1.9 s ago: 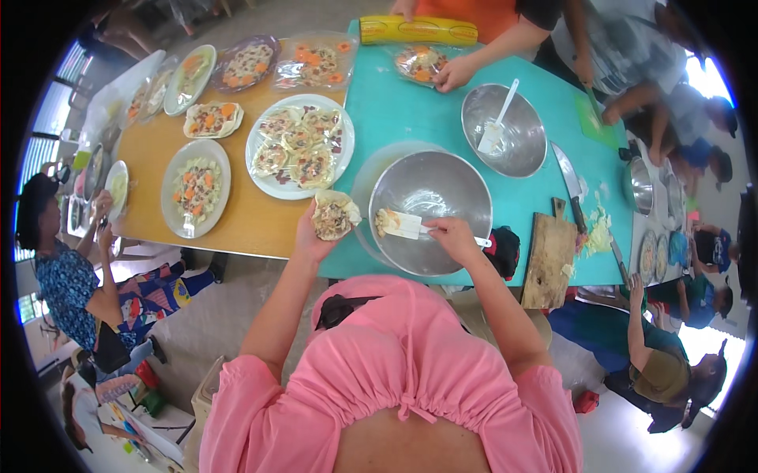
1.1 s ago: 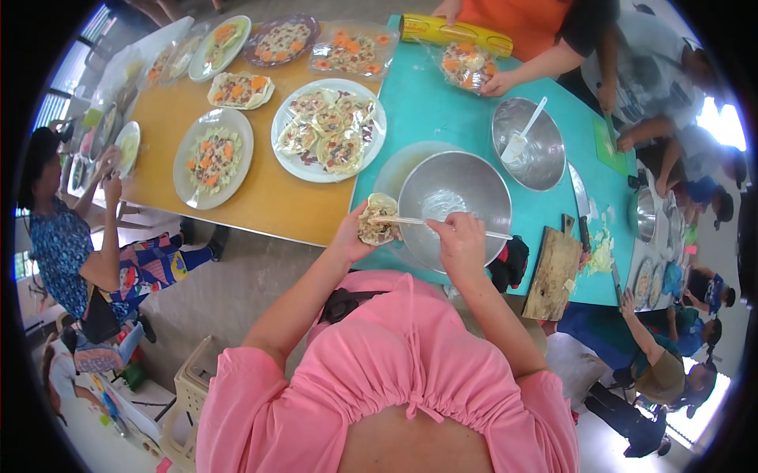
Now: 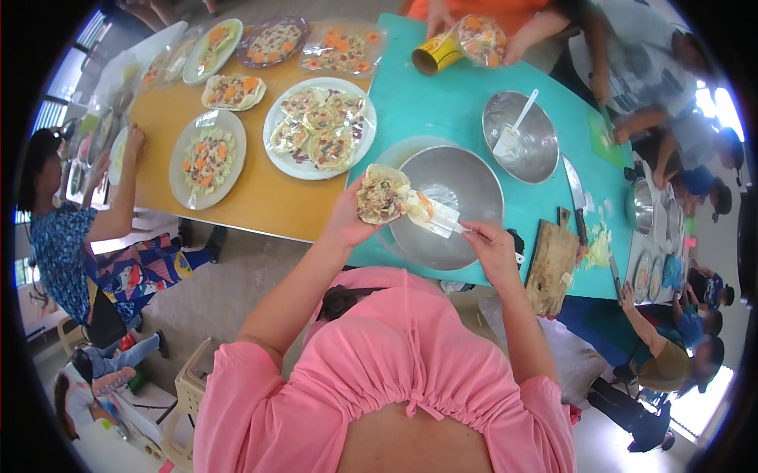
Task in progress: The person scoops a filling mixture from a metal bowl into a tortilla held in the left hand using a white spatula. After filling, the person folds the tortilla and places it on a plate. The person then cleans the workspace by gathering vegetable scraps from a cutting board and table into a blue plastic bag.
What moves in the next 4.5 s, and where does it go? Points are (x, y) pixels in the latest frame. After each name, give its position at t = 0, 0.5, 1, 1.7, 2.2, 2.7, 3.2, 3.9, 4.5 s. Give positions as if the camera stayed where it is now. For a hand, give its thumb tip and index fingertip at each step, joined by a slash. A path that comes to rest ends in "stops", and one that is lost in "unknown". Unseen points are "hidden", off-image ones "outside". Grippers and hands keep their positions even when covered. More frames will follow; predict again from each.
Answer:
small tortilla with filling: (383, 195) (412, 201) (351, 195) (362, 219) (362, 194) (420, 177) (428, 174) (429, 179) (438, 178)
white spatula: (462, 229) (479, 211) (486, 210) (440, 233) (446, 207) (485, 199) (506, 206) (490, 208) (513, 202)
left hand: (365, 175)/(391, 173) (395, 177)/(420, 179) (332, 177)/(355, 174) (349, 201)/(370, 201) (345, 175)/(368, 171) (414, 152)/(444, 155) (415, 150)/(443, 153) (421, 151)/(450, 155) (424, 153)/(455, 156)
right hand: (468, 236)/(465, 225) (485, 224)/(477, 208) (486, 213)/(481, 204) (442, 236)/(437, 227) (451, 219)/(446, 204) (492, 218)/(484, 194) (510, 224)/(505, 203) (494, 217)/(494, 202) (525, 219)/(524, 202)

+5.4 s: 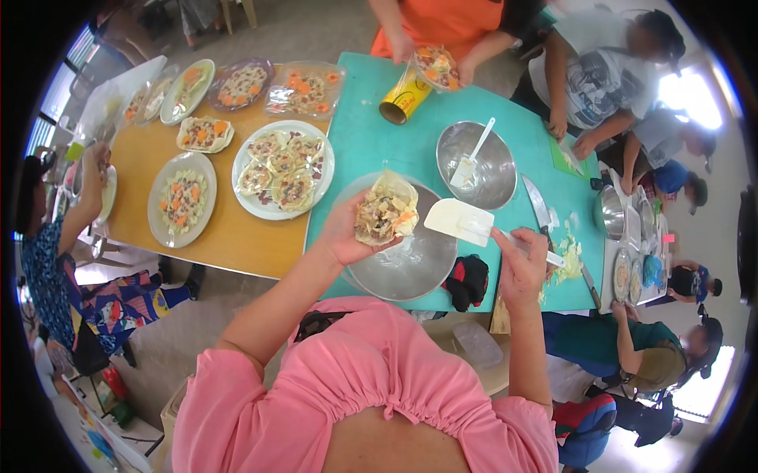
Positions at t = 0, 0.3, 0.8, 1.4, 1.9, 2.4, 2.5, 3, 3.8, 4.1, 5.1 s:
small tortilla with filling: (386, 210) (392, 217) (399, 220) (401, 219) (400, 218) (397, 217) (399, 220) (394, 215) (387, 210) stops
white spatula: (494, 234) (485, 233) (494, 222) (492, 218) (489, 210) (483, 203) (479, 202) (459, 218) (468, 223) (473, 223) (488, 204)
left hand: (368, 191)/(396, 189) (379, 194)/(407, 196) (387, 196)/(414, 196) (390, 193)/(417, 193) (389, 189)/(414, 193) (386, 188)/(411, 192) (385, 187)/(411, 191) (377, 187)/(409, 190) (374, 190)/(403, 188) stops
right hand: (506, 253)/(497, 232) (499, 251)/(486, 230) (505, 240)/(491, 217) (503, 237)/(485, 216) (493, 228)/(479, 207) (481, 221)/(469, 201) (476, 219)/(464, 198) (460, 231)/(449, 212) (474, 236)/(460, 218) (479, 237)/(465, 218) (498, 221)/(478, 199)

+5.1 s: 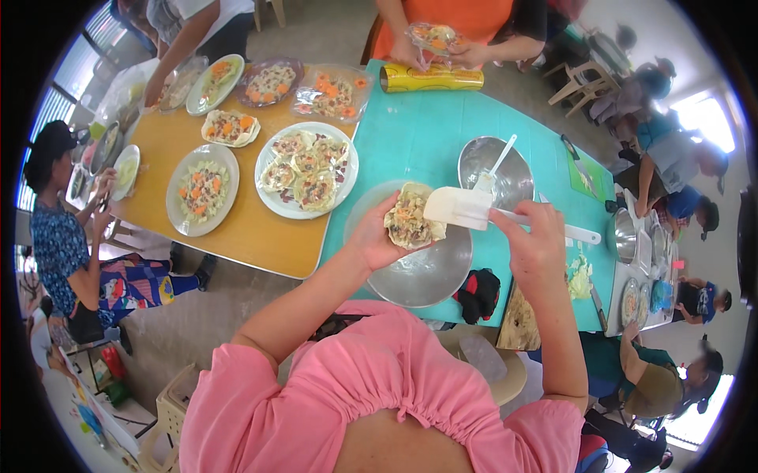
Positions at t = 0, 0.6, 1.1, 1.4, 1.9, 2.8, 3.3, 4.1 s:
small tortilla with filling: (413, 216) (418, 217) (417, 221) (419, 220) (412, 219) (337, 197) (339, 196) hidden
white spatula: (509, 219) (526, 225) (527, 226) (526, 232) (533, 238) (439, 275) (439, 275) (497, 214)
large metal mixing bowl: (415, 248) (415, 248) (415, 248) (415, 248) (415, 248) (415, 248) (415, 245) (485, 186)
left hand: (399, 194)/(427, 193) (403, 193)/(432, 193) (402, 196)/(431, 196) (403, 197)/(432, 197) (394, 196)/(422, 196) (316, 186)/(337, 175) (318, 185)/(339, 174) unknown
right hand: (517, 236)/(500, 214) (522, 238)/(512, 219) (523, 241)/(514, 220) (521, 245)/(513, 226) (532, 248)/(527, 229) (485, 259)/(487, 249) (465, 262)/(459, 267) (517, 228)/(510, 230)

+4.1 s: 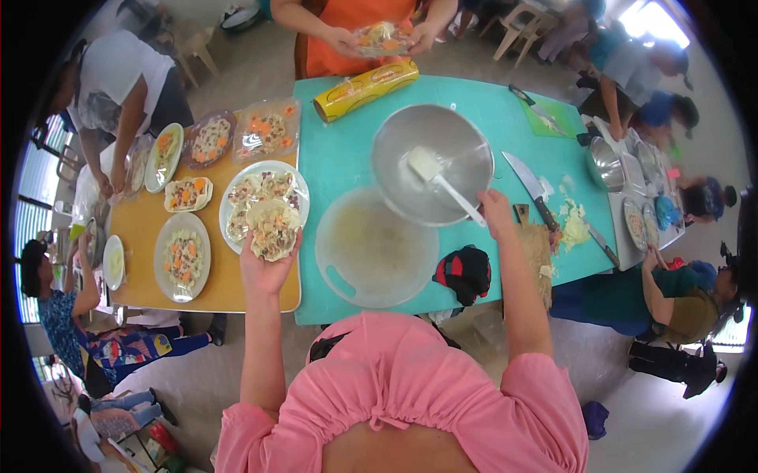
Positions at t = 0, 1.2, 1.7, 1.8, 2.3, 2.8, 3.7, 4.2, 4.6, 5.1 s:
small tortilla with filling: hidden (325, 234) (302, 249) (300, 251) (312, 240) (345, 267) (358, 320) (264, 341) (215, 359) (236, 366)
white spatula: (448, 187) (393, 270) stops
large metal mixing bowl: (432, 164) (369, 241) stops
right hand: (478, 194)/(473, 198) (347, 209)/(329, 202) (317, 231)/(305, 221) (315, 234)/(303, 224) (335, 226)/(319, 216) (369, 245)/(350, 239) (388, 297)/(369, 287) (283, 337)/(265, 314) (226, 348)/(208, 324) (256, 354)/(231, 345)

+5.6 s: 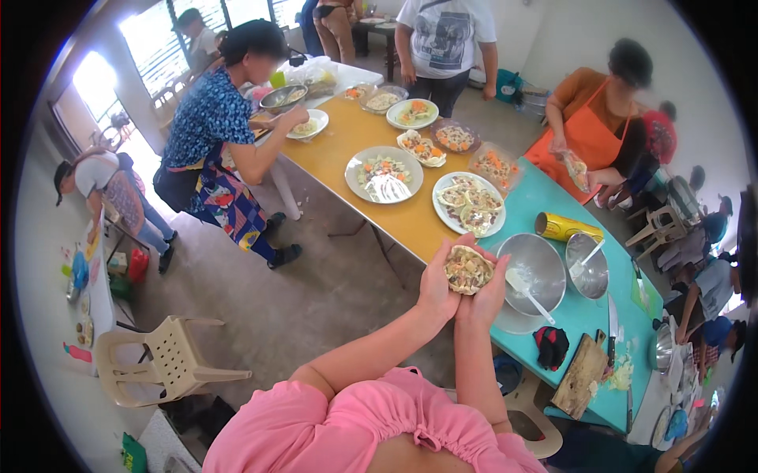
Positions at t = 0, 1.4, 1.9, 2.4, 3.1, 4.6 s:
small tortilla with filling: (468, 270) (558, 262) (543, 227) (552, 225) (552, 221) (521, 234)
left hand: (449, 244)/(468, 238) (551, 234)/(569, 243) (534, 203)/(552, 210) (543, 201)/(561, 208) (541, 197)/(561, 203) (501, 210)/(522, 213)
right hand: (509, 260)/(484, 257) (586, 262)/(571, 254) (569, 228)/(555, 219) (577, 225)/(563, 217) (577, 219)/(563, 213) (545, 231)/(530, 221)

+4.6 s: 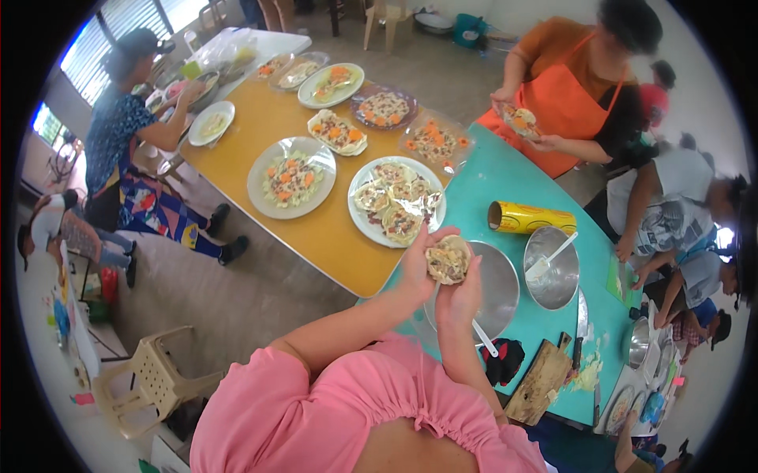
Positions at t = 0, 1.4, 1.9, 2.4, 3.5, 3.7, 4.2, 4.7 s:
small tortilla with filling: (448, 260) (354, 248) (350, 246) (366, 263) (464, 278) (478, 283) (470, 279) (473, 279)
left hand: (422, 227)/(453, 229) (350, 268)/(363, 240) (341, 262)/(354, 242) (351, 276)/(370, 252) (446, 286)/(466, 274) (460, 289)/(477, 277) (458, 280)/(465, 270) (459, 280)/(465, 271)
right hand: (482, 259)/(462, 241) (354, 270)/(373, 245) (348, 263)/(366, 241) (358, 280)/(379, 256) (451, 294)/(474, 272) (465, 297)/(484, 277) (460, 289)/(475, 274) (466, 297)/(484, 277)

